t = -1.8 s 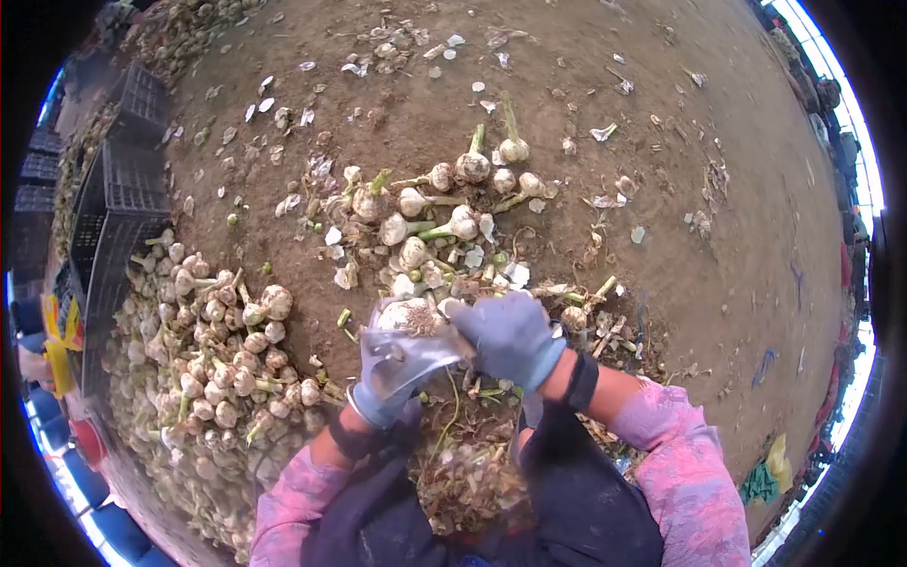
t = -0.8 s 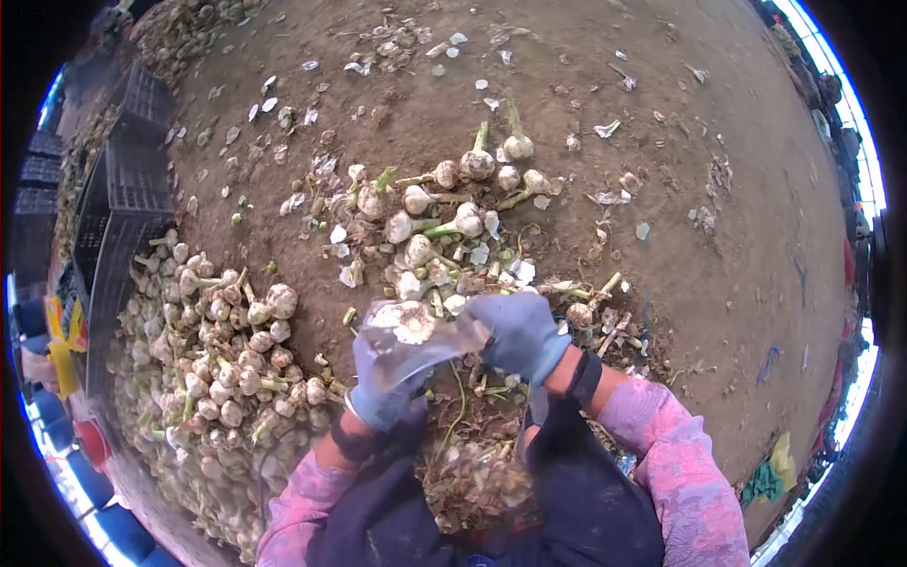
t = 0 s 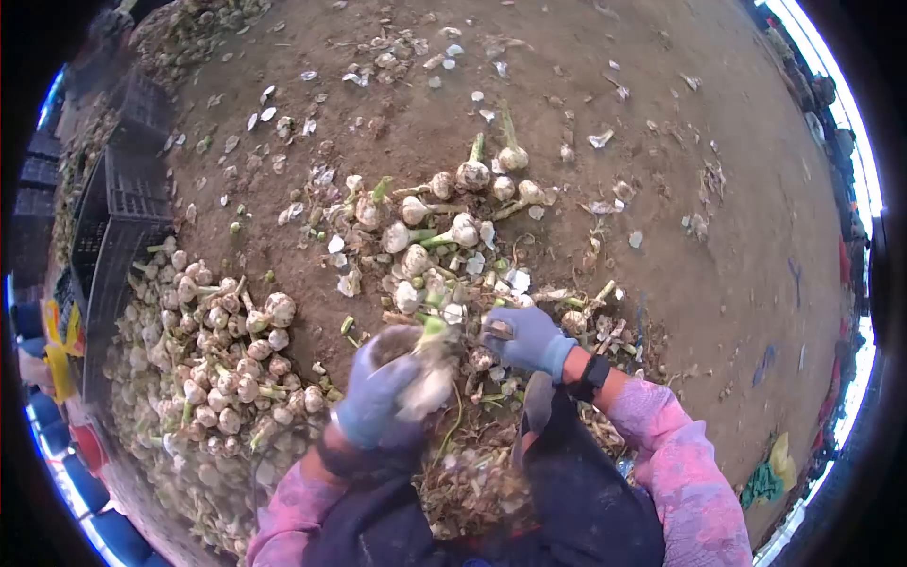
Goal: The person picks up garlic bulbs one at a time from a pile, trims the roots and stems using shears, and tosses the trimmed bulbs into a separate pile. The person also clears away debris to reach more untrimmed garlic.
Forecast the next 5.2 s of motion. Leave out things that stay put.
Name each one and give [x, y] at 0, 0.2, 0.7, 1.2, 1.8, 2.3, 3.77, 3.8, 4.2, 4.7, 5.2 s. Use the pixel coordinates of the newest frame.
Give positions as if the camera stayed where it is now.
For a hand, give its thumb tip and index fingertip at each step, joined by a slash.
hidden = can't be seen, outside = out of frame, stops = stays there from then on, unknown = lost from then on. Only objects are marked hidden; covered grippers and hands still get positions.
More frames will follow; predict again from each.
wide-bladed metal trimming knife: [479, 329] [452, 281] [355, 226] [389, 353] [441, 352] [495, 261] [392, 323] [390, 324] [392, 368] [475, 265] [453, 303]
large garlic bulb with green stem: [425, 383] [182, 392] [174, 307] [180, 223] stops
garlic bulb with green stem: [370, 213] [370, 213] [340, 215] [370, 312] [415, 340] [408, 344] hidden hidden hidden hidden hidden
white garlic bulb with stem: [395, 238] [395, 238] [395, 238] [395, 238] [395, 238] [395, 238] [375, 304] [373, 306] [386, 334] [362, 375] [412, 350]
left hand: [416, 360]/[430, 339] [160, 394]/[171, 350] [319, 276]/[355, 279] [348, 324]/[397, 308] [437, 387]/[455, 351] [431, 383]/[426, 314] [375, 325]/[378, 297] [372, 332]/[381, 301] [379, 369]/[391, 327] [364, 393]/[378, 386] [391, 330]/[407, 309]
right hand: [484, 342]/[492, 337] [470, 294]/[476, 292] [368, 228]/[363, 215] [425, 335]/[414, 305] [468, 327]/[463, 307] [471, 307]/[459, 314] [401, 337]/[394, 318] [407, 331]/[400, 311] [419, 353]/[418, 322] [495, 270]/[493, 270] [413, 336]/[405, 318]

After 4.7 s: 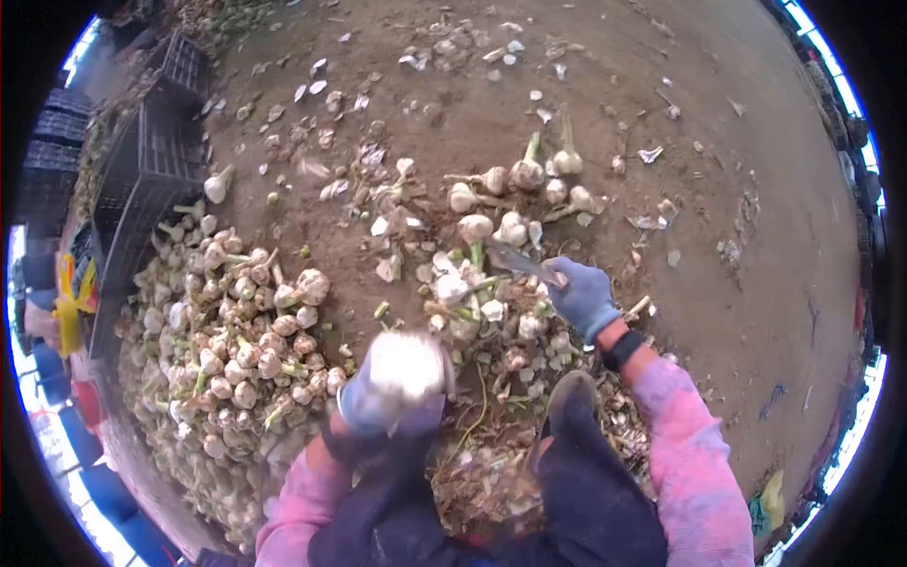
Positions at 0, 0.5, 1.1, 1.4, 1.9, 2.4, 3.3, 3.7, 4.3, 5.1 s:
wide-bladed metal trimming knife: [526, 265] [513, 303] [442, 230] [432, 275] [445, 365] [542, 266] [487, 236] [496, 264] [476, 370] [552, 283]
white garlic bulb with stem: [407, 366] [455, 344] [166, 303] hidden hidden hidden hidden hidden hidden hidden
garlic bulb with green stem: [475, 228] [475, 228] [449, 254] [439, 263] [442, 326] [429, 354] hidden hidden hidden hidden
garlic bulb with long green stem: [513, 230] [513, 230] [513, 230] [513, 230] [513, 230] [513, 230] [514, 221] [477, 321] [469, 332] [493, 370]
left hand: [419, 388]/[430, 381] [447, 324]/[462, 303] [194, 349]/[213, 314] [420, 303]/[424, 284] [420, 323]/[454, 308] [450, 400]/[438, 320] [201, 350]/[214, 322] [474, 353]/[478, 289] [497, 374]/[477, 308] [496, 373]/[502, 335]
right hand: [545, 273]/[542, 272] [468, 331]/[462, 312] [481, 245]/[474, 225] [451, 289]/[441, 248] [482, 350]/[478, 326] [536, 293]/[531, 291] [521, 246]/[505, 213] [490, 327]/[483, 332] [518, 355]/[513, 333] [507, 340]/[491, 331]

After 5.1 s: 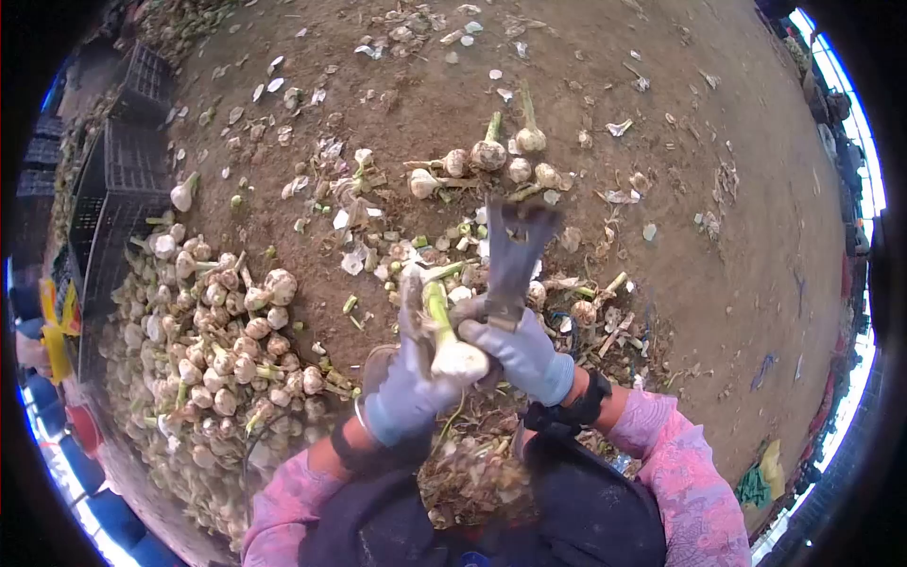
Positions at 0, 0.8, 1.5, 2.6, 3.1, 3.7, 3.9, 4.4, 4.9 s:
wide-bladed metal trimming knife: [512, 265] [432, 261] [415, 369] [457, 315] [409, 202] [408, 293] [418, 318] [417, 352] [482, 265]
white garlic bulb with green stem: [412, 276] [414, 270] [405, 328] [407, 340] hidden hidden hidden hidden hidden
garlic bulb with brownish stem: [422, 183] [422, 183] [422, 183] [422, 183] [422, 183] [384, 298] [384, 312] [408, 321] [393, 349]
left hand: [464, 362]/[464, 322] [299, 325]/[314, 308] [403, 340]/[414, 301] [418, 361]/[423, 306] [141, 380]/[153, 335] [382, 297]/[384, 272] [402, 326]/[393, 291] [430, 347]/[415, 305] [426, 371]/[405, 315]
right hand: [468, 328]/[451, 319] [446, 292]/[444, 282] [453, 346]/[447, 316] [458, 324]/[452, 309] [440, 210]/[442, 201] [412, 329]/[402, 303] [448, 320]/[444, 302] [456, 340]/[452, 321] [460, 319]/[458, 318]

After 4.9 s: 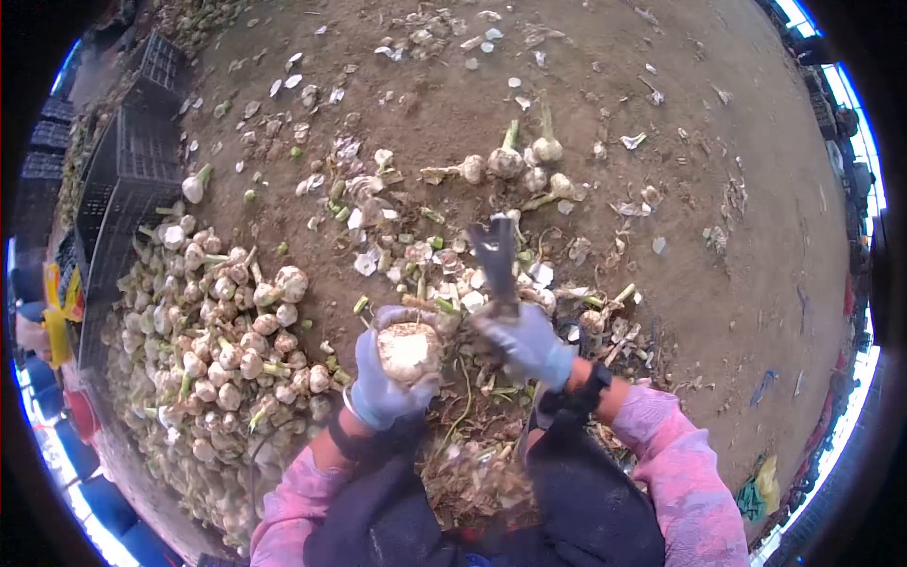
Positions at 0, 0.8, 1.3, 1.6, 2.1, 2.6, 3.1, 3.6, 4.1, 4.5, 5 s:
wide-bladed metal trimming knife: [499, 272] [496, 313] [452, 163] [424, 207] [421, 179] [530, 183] [495, 335] [480, 362] [564, 269] [479, 360] [548, 267]
garlic bulb with thin dry stem: [473, 169] [473, 169] [465, 179] [419, 193] [422, 187] [466, 261] [473, 329] [476, 320] [471, 369] [477, 322] [513, 352]
dirty garlic bulb with green stem: [506, 163] [506, 163] [518, 158] [455, 157] stops
left hand: [443, 375]/[424, 319] [413, 332]/[425, 319] [313, 285]/[312, 254] [408, 279]/[388, 246] [300, 166]/[269, 157] [471, 273]/[463, 231] [476, 346]/[502, 330] [457, 340]/[493, 322] [487, 403]/[488, 371] [454, 356]/[483, 341] [525, 364]/[529, 291]
right hand: [475, 324]/[472, 323] [510, 313]/[506, 307] [481, 184]/[471, 169] [453, 222]/[444, 199] [432, 204]/[419, 173] [515, 223]/[508, 235] [516, 338]/[513, 309] [519, 349]/[519, 318] [572, 284]/[575, 273] [515, 342]/[511, 321] [526, 330]/[495, 320]

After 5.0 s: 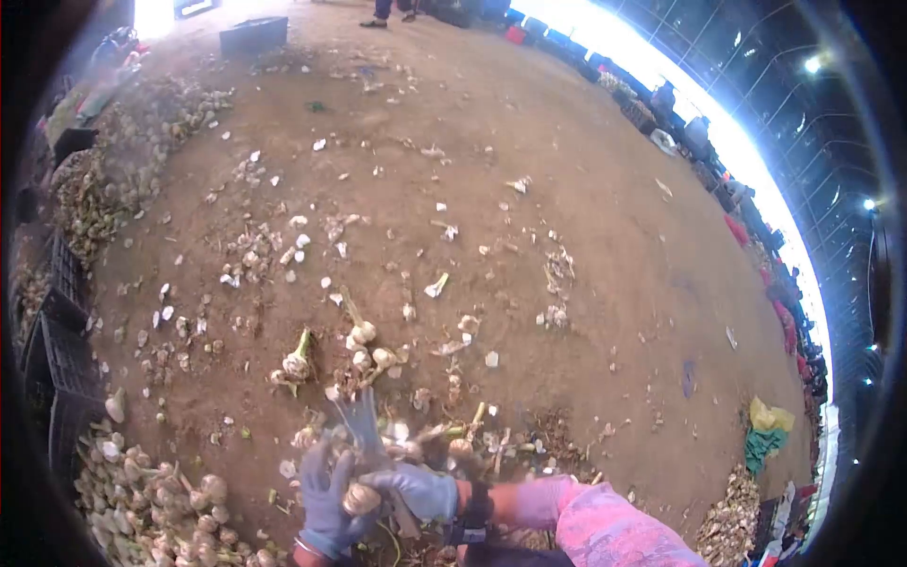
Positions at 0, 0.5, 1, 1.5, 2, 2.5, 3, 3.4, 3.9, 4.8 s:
wide-bladed metal trimming knife: [366, 432] [355, 446] [330, 445] [288, 429] [278, 359] [292, 375] [313, 360] [333, 415] [336, 504] [372, 421]
garlic bulb with thin dry stem: [360, 496] [330, 478] [294, 515] [247, 503] hidden hidden hidden hidden hidden hidden
dirty garlic bulb with green stem: [296, 366] [296, 366] [296, 366] [296, 366] [298, 376] [327, 352] [316, 394] [305, 469] [328, 478] [355, 490]
left hand: [379, 502]/[347, 455] [345, 477]/[346, 476] [278, 487]/[295, 486] [229, 483]/[244, 476] [210, 463]/[219, 456] [268, 467]/[277, 458] [293, 469]/[274, 447] [327, 480]/[310, 452] [318, 497]/[343, 477] [361, 499]/[315, 452]
right hand: [366, 480]/[345, 479] [361, 485]/[361, 471] [335, 469]/[337, 462] [295, 441]/[297, 433] [304, 371]/[294, 357] [316, 379]/[301, 363] [313, 396]/[321, 380] [333, 458]/[325, 442] [360, 486]/[353, 472] [362, 466]/[348, 467]

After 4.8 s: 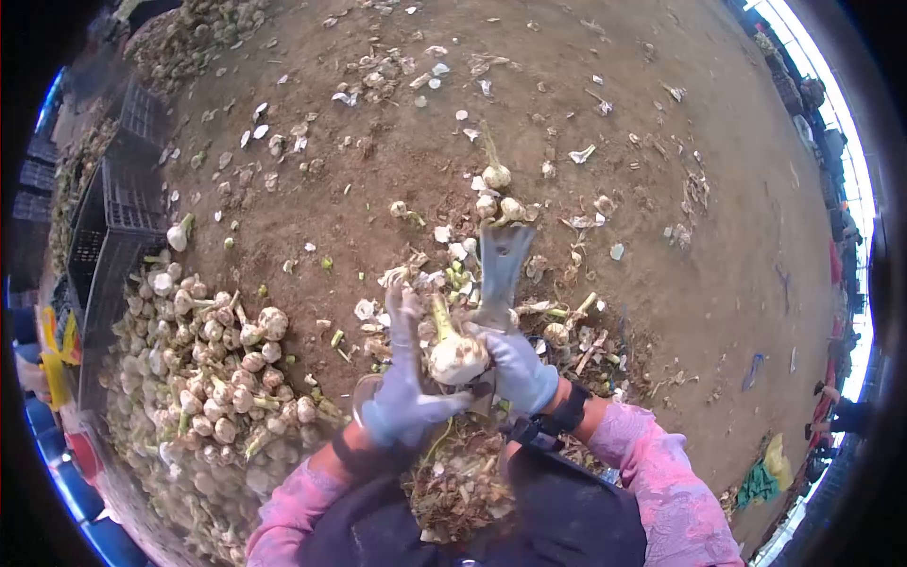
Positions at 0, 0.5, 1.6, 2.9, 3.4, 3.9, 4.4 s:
wide-bladed metal trimming knife: [500, 276] [518, 288] [423, 368] [473, 326] [498, 191] [442, 316] [423, 368]
dirty garlic bulb with green stem: [458, 359] [230, 431] hidden hidden hidden hidden hidden
garlic bulb with long pale stem: [496, 176] [496, 176] [415, 334] [409, 372] [197, 247] stops
small garlic bulb with stem: [510, 208] [510, 208] [510, 208] [510, 208] [506, 209] [414, 343] [407, 339]
small round garlic bulb: [486, 207] [486, 207] [486, 207] [486, 207] [486, 207] [445, 195] [413, 198]
left hand: [465, 373]/[428, 300] [212, 382]/[230, 350] [402, 354]/[426, 320] [400, 344]/[420, 335] [206, 374]/[222, 348] [427, 348]/[415, 311] [427, 359]/[415, 316]
right hand: [471, 329]/[452, 326] [513, 295]/[512, 293] [461, 352]/[449, 326] [480, 338]/[483, 334] [503, 216]/[510, 197] [447, 344]/[441, 311] [458, 354]/[448, 329]

